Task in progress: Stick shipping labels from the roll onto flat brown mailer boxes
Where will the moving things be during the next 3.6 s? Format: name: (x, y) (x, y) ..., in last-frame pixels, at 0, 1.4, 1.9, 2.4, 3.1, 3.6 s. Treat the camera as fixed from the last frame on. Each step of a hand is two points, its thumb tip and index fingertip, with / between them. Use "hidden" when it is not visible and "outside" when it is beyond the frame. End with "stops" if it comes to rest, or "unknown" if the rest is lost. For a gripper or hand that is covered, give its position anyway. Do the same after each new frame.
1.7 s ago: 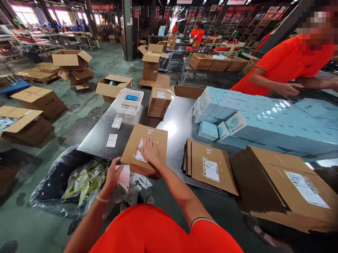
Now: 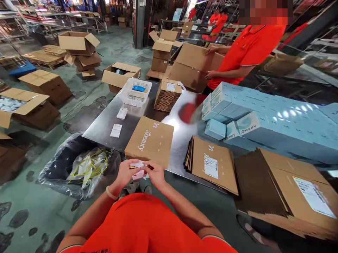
strip of shipping labels: (138, 170) (143, 173) (140, 169) (134, 171) (140, 173) (143, 183)
flat brown mailer box: (151, 141) (186, 149) (214, 165) stops
left hand: (142, 169)/(139, 162) (147, 164)/(147, 162) (141, 167)/(139, 157) (140, 173)/(136, 165) (145, 173)/(143, 172) (145, 181)/(143, 182)
right hand: (141, 167)/(141, 167) (205, 158)/(203, 158) (143, 179)/(145, 177) (136, 162)/(137, 162) (157, 136)/(157, 137) (175, 144)/(178, 139)

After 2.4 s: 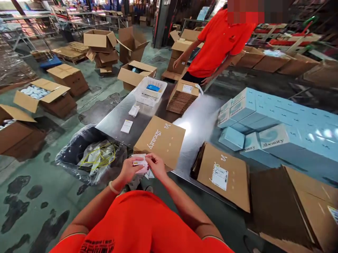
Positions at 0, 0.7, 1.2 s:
strip of shipping labels: (141, 166) (145, 170) (147, 180)
left hand: (146, 169)/(143, 161) (151, 171)/(149, 169) (150, 178)/(148, 179)
right hand: (144, 158)/(144, 159) (167, 136)/(167, 138) (185, 147)/(189, 143)

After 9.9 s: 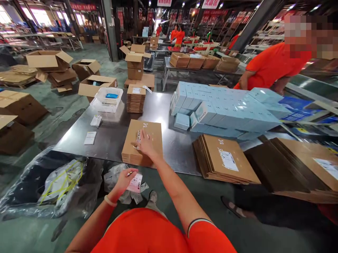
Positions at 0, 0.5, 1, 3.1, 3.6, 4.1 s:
strip of shipping labels: (135, 183) (130, 175) (148, 171) (127, 168) (139, 176) (151, 171)
flat brown mailer box: (144, 140) (149, 139) (223, 151) (226, 156) (226, 156) hidden
flat brown mailer box: hidden (144, 138) (144, 138) (144, 138) (164, 139) (221, 150)
left hand: (137, 172)/(137, 171) (135, 160)/(135, 153) (152, 167)/(150, 162) (126, 155)/(125, 151) (146, 160)/(144, 155) (156, 166)/(153, 164)
right hand: (137, 140)/(140, 131) (164, 147)/(164, 147) (254, 161)/(258, 161) (150, 137)/(154, 131) unknown

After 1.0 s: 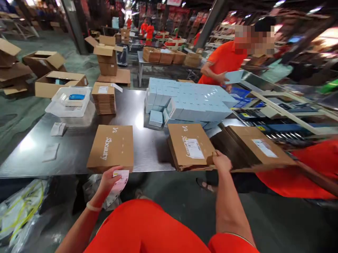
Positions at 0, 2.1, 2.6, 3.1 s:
strip of shipping labels: (120, 181) (98, 181) (111, 187) (123, 180)
flat brown mailer box: (112, 146) (112, 146) (133, 144) (189, 144)
left hand: (123, 176)/(123, 169) (95, 166)/(95, 161) (117, 169)/(117, 161) (127, 174)/(126, 171)
right hand: (214, 150)/(217, 149) (123, 140)/(128, 133) unknown

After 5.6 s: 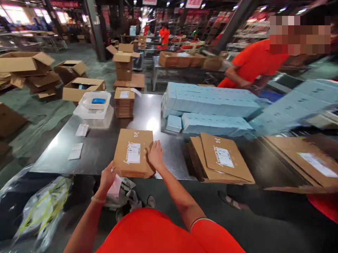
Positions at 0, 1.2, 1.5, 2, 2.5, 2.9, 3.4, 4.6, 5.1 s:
strip of shipping labels: (115, 186) (128, 191) (129, 191) (129, 189) (118, 193) (132, 187) hidden (131, 188) (117, 189)
flat brown mailer box: hidden (133, 151) (133, 151) (133, 151) (133, 151) (146, 152) (223, 155) stops
white shipping label: hidden hidden hidden (133, 166) (134, 151) (147, 155) (216, 155) stops
white shipping label: hidden hidden hidden hidden hidden hidden hidden (134, 163) (134, 152)
left hand: (116, 168)/(116, 163) (118, 184)/(118, 175) (131, 187)/(128, 180) (135, 191)/(134, 186) (120, 185)/(118, 188) (134, 177)/(132, 172) unknown
right hand: (146, 148)/(150, 143) (127, 182)/(129, 181) (126, 182)/(128, 181) (137, 156)/(137, 158) (126, 154)/(129, 142) (168, 155)/(166, 155) (212, 154)/(217, 152) (137, 154)/(138, 155) (125, 157)/(128, 145)

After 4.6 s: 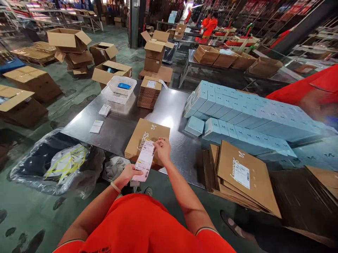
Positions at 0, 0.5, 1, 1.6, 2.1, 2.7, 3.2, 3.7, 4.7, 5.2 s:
strip of shipping labels: (140, 172) (127, 169) (148, 174) (147, 166) (136, 174) (139, 172) (127, 167) (147, 168) (138, 172) (140, 170)
flat brown mailer box: (149, 143) (149, 143) (182, 148) (249, 173) (249, 173) (249, 173) (249, 173) (249, 173) hidden hidden
flat brown mailer box: hidden hidden (149, 141) (149, 141) (149, 141) (149, 141) (149, 141) (175, 149) (244, 170) (244, 170)
white shipping label: (147, 151) (149, 142) (181, 153) (247, 173) (247, 173) (247, 173) (247, 173) hidden hidden hidden
white shipping label: hidden hidden hidden hidden hidden (146, 147) (147, 145) (167, 150) (239, 169) (239, 169)
left hand: (145, 174)/(144, 170) (129, 161)/(129, 164) (152, 166)/(152, 164) (146, 162)/(145, 158) (140, 171)/(138, 165) (144, 170)/(141, 173) (129, 155)/(130, 151) (150, 171)/(150, 166) (138, 169)/(135, 162) (144, 173)/(143, 171)
right hand: (153, 144)/(153, 146) (139, 144)/(145, 134) (203, 162)/(201, 160) (148, 177)/(149, 175) (136, 166)/(137, 164) (154, 138)/(154, 136) (154, 142)/(160, 138) unknown

